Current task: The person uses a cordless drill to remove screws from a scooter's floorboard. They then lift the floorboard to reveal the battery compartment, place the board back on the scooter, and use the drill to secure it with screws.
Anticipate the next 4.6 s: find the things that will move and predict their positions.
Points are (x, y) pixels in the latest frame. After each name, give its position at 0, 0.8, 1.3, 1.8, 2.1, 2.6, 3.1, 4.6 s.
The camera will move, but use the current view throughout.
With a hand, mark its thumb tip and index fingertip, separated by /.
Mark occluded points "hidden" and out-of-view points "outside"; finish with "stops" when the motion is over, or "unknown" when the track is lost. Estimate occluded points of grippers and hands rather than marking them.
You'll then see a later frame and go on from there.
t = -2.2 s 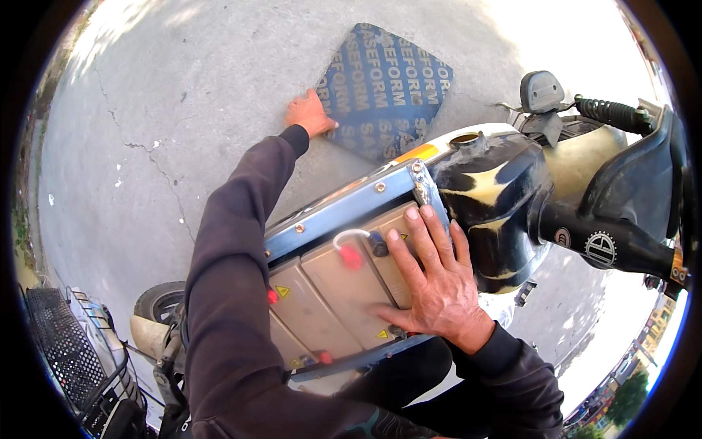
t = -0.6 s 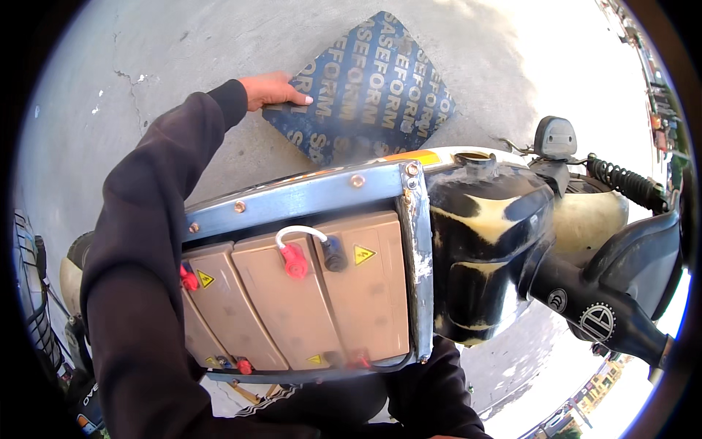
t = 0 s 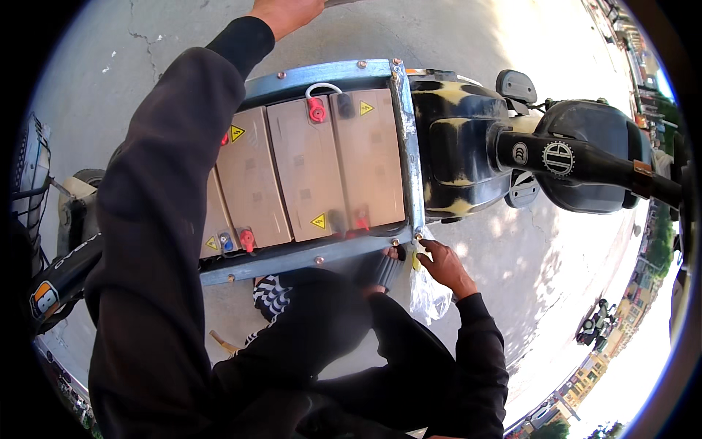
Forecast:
dark plywood board with printed lettering: (342, 2) (324, 218) (308, 177) (297, 161) (309, 187) (234, 189) (292, 138) (282, 158)
left hand: outside (234, 276)/(249, 265) (258, 248)/(280, 230) (258, 258)/(286, 240) (247, 248)/(273, 231) unknown
right hand: (419, 254)/(422, 243) (399, 288)/(393, 242) (381, 246)/(382, 241) (387, 194)/(374, 191) (425, 222)/(374, 203) (455, 241)/(413, 201) (341, 205)/(345, 201) (298, 272)/(306, 272)

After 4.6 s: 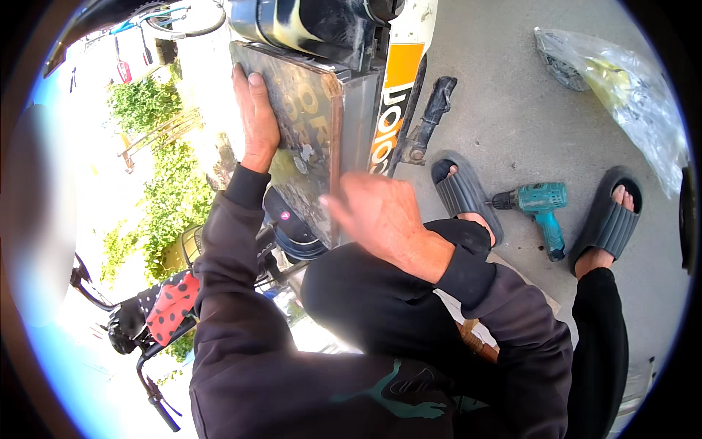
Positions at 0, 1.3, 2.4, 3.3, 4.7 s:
dark plywood board with printed lettering: (298, 137) (252, 190) (304, 136) (303, 148) (304, 141)
left hand: (253, 76)/(237, 64) (229, 108)/(239, 92) (263, 67)/(241, 62) (278, 114)/(279, 106) (276, 124)/(274, 107)
right hand: (328, 202)/(357, 198) (382, 170)/(400, 162) (376, 100)/(396, 67) (353, 69)/(385, 7) (366, 68)/(386, 22)

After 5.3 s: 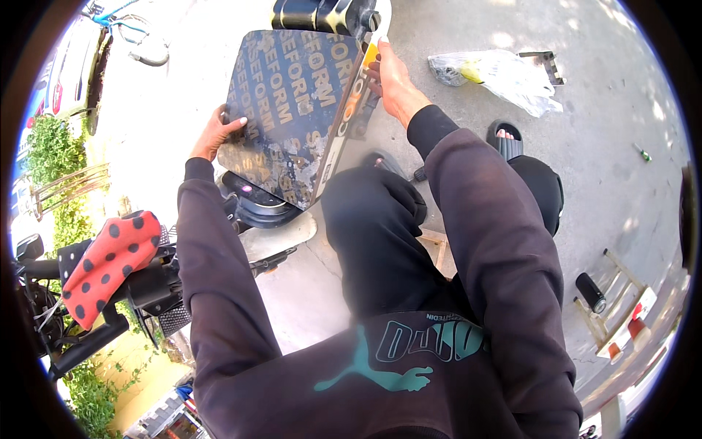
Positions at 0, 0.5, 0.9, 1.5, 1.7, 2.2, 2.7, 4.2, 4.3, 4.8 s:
dark plywood board with printed lettering: (291, 112) (291, 106) (296, 105) (304, 88) stops
clear plastic bag with yellow smiley: (499, 78) (499, 78) (499, 78) (499, 78) (499, 78) (499, 78) (499, 78) (499, 78) (499, 78) (486, 61)
left hand: (245, 119)/(228, 106) (253, 116)/(237, 102) (260, 99)/(250, 66) (310, 60)/(290, 39) (302, 64)/(282, 45) (296, 69)/(269, 55) (307, 78)/(284, 57) (302, 63)/(295, 40) stops
right hand: (378, 38)/(362, 53) (363, 52)/(348, 61) (396, 64)/(406, 73) (372, 120)/(368, 126) (354, 105)/(351, 109) (352, 115)/(355, 108) (347, 113)/(337, 83) (535, 87)/(534, 100) (510, 67)/(513, 75) (476, 73)/(482, 66)

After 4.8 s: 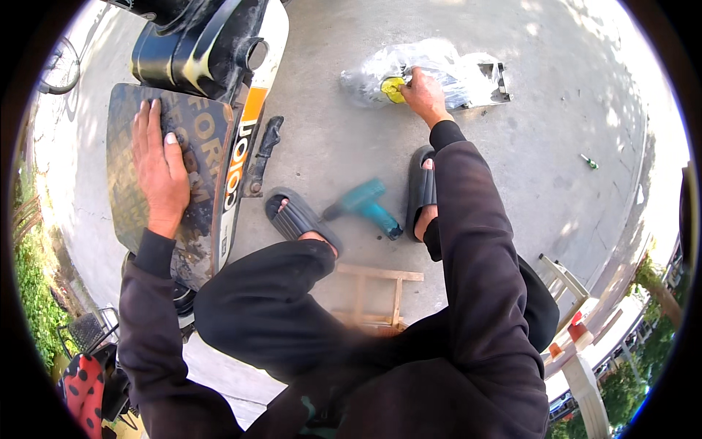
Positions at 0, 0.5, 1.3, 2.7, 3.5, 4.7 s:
teal cordless drill: (365, 202) (365, 202) (365, 202) (365, 202) (367, 198) (514, 287)
clear plastic bag with yellow smiley: (411, 77) (393, 120) (394, 132) (402, 142) stops
small metal screw: hidden hidden hidden (178, 117) (159, 133) hidden
right hand: (398, 88)/(406, 77) (371, 131)/(371, 121) (366, 115)/(367, 102) (178, 118)/(180, 77) (371, 217)/(380, 203) (532, 343)/(522, 308)

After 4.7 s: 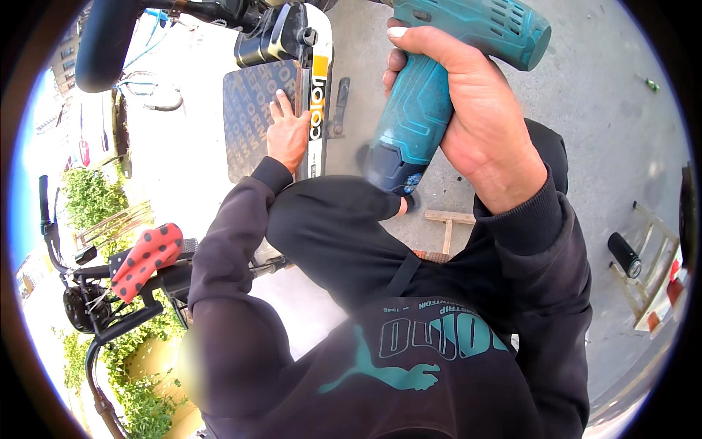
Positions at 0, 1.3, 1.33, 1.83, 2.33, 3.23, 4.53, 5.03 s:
teal cordless drill: (450, 60) (485, 59) (484, 59) (465, 59) (473, 60) (406, 94) (546, 110) (546, 110)
small metal screw: hidden hidden hidden (281, 90) (279, 89) (252, 129) hidden hidden
left hand: (298, 122)/(301, 117) (300, 118)/(295, 114) (298, 116)/(292, 112) (281, 90)/(277, 85) (278, 87)/(275, 83) (253, 124)/(253, 121) (493, 65)/(497, 62) (557, 48)/(560, 46)
right hand: (401, 35)/(395, 31) (458, 22)/(459, 30) (457, 22)/(457, 28) (433, 27)/(434, 28) (439, 28)/(440, 28) (374, 108)/(375, 105) (540, 117)/(534, 105) (606, 34)/(613, 35)

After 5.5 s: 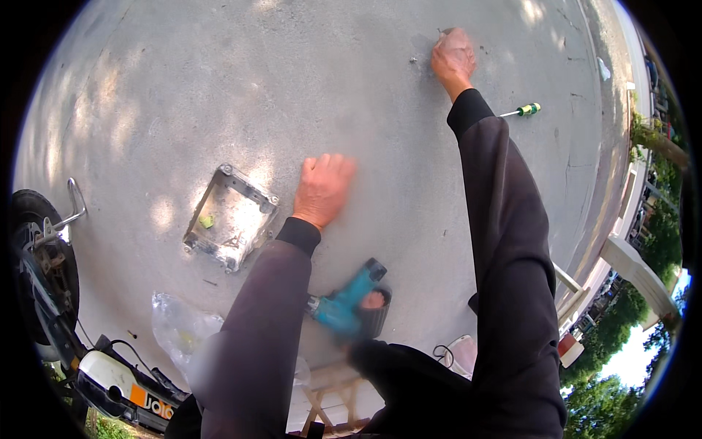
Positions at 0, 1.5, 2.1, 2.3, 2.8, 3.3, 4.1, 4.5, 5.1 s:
dark plywood board with printed lettering: hidden (154, 432) (150, 415) (137, 422) (148, 409) (151, 410) (154, 402) (155, 395) (153, 392)
long dark screw: hidden outside (122, 427) (125, 429) hidden hidden hidden hidden hidden
left hand: (341, 171)/(348, 161) (150, 436)/(153, 432) (105, 401)/(114, 403) (109, 402)/(120, 410) (116, 402)/(123, 412) (118, 403)/(125, 409) (112, 396)/(121, 403) stops
right hand: (441, 38)/(446, 35) outside (116, 430)/(115, 420) (118, 430)/(120, 424) (140, 413)/(145, 408) (153, 400)/(150, 390) (146, 391)/(149, 373) (153, 376)/(155, 359) (157, 372)/(159, 356)

